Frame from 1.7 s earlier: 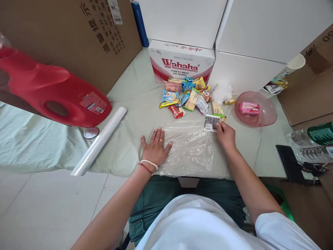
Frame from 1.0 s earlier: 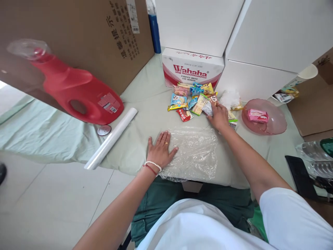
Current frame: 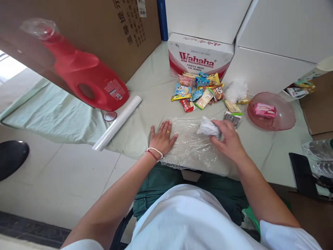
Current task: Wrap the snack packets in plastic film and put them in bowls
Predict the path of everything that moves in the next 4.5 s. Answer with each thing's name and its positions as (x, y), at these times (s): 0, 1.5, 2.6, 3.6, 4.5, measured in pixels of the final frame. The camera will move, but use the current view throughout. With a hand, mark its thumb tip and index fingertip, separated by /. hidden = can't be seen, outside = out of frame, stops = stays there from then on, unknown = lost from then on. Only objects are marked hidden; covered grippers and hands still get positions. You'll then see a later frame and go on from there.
white and brown snack packet: (209, 128) (188, 137) stops
clear plastic film sheet: (191, 144) (189, 134) (193, 135) (195, 138) (189, 136)
left hand: (176, 134)/(173, 122) (169, 141)/(172, 142) (182, 139)/(186, 133) (184, 134)/(182, 133) (192, 152)/(198, 144)
right hand: (214, 136)/(212, 121) (208, 131)/(210, 133) (189, 121)/(189, 122) (190, 147)/(182, 144) (195, 132)/(195, 134)

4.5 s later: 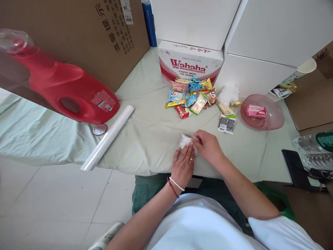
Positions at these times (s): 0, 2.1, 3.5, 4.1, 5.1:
white and brown snack packet: (187, 144) (262, 127) stops
clear plastic film sheet: (187, 144) (262, 127) stops
clear plastic film sheet: hidden hidden (200, 152) (207, 152) (200, 144)
left hand: (191, 159)/(196, 150) (166, 156)/(170, 154) (199, 153)/(195, 151) (200, 157)/(202, 155) (193, 146)/(186, 144)

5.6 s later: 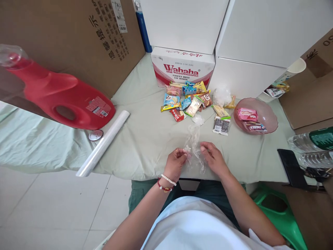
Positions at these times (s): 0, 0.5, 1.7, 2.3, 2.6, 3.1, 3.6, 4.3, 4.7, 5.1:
clear plastic film sheet: (194, 147) (188, 150) (189, 150) (190, 153) (192, 150) (185, 148) (183, 148) (185, 153) stops
right hand: (198, 150)/(198, 147) (196, 146)/(196, 149) (202, 152)/(202, 150) (204, 136)/(204, 139) (221, 138)/(221, 139) (181, 167)/(175, 157) (181, 168)/(177, 158) (207, 164)/(205, 154) (200, 151)/(197, 143) (178, 122)/(178, 112)

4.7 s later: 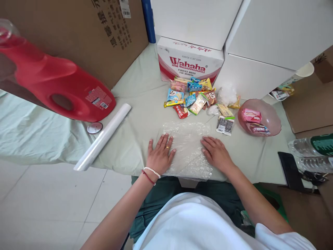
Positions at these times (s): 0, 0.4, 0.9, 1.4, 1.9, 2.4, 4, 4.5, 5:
clear plastic film sheet: (187, 149) (187, 149) (187, 149) (187, 149) (187, 149) (187, 149) (177, 142) (182, 145) (192, 147)
red and white snack packet: (181, 111) (180, 111) (198, 131) (188, 142) (181, 147) (185, 148) (178, 142) (182, 145) (186, 146)
left hand: (174, 149)/(174, 136) (174, 150)/(173, 136) (174, 149)/(173, 136) (173, 149)/(172, 135) (172, 148)/(171, 135) (166, 146)/(166, 134) (177, 156)/(182, 156) (170, 142)/(163, 141) (190, 161)/(194, 150)
right hand: (203, 149)/(200, 142) (182, 119)/(183, 108) (200, 122)/(199, 129) (193, 148)/(186, 139) (186, 152)/(178, 144) (195, 184)/(191, 167) (182, 150)/(173, 146) (185, 157)/(174, 150) (194, 167)/(188, 168)

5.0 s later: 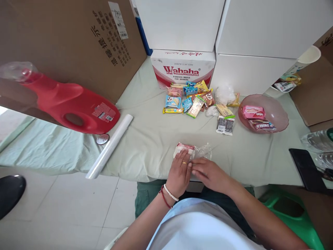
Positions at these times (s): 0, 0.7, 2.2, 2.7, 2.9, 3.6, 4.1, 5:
clear plastic film sheet: (190, 151) (181, 151) hidden (266, 112) (270, 115) stops
red and white snack packet: (185, 150) (181, 150) hidden (266, 112) (270, 115) stops
clear plastic film sheet: (212, 111) (212, 111) (212, 111) (212, 111) (212, 111) (210, 109) (196, 148) (199, 159)
left hand: (190, 165)/(193, 153) (187, 163)/(193, 155) (169, 158)/(174, 155) (168, 159)/(173, 156) (168, 159)/(173, 156) (164, 159)/(169, 157) (198, 153)/(195, 153) (193, 162)/(191, 163)
right hand: (193, 171)/(188, 172) (186, 148)/(185, 150) unknown

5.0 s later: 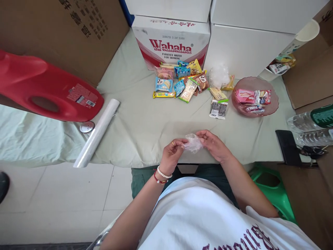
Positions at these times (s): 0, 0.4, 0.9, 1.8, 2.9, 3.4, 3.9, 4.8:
clear plastic film sheet: (192, 143) (191, 144) (191, 145) (188, 144) (180, 139) (182, 138) (182, 138) (193, 132)
left hand: (185, 145)/(184, 147) (177, 142)/(173, 143) (186, 143)/(184, 148) (170, 149)/(165, 149) (181, 140)/(180, 144) (159, 132)/(159, 138) (159, 134)/(159, 139) (173, 140)/(174, 139)
right hand: (199, 139)/(197, 137) (207, 128)/(207, 132) (204, 135)/(202, 131) (216, 131)/(215, 133) (179, 145)/(183, 143) (200, 134)/(203, 136) (201, 127)/(203, 131) (211, 128)/(210, 132)

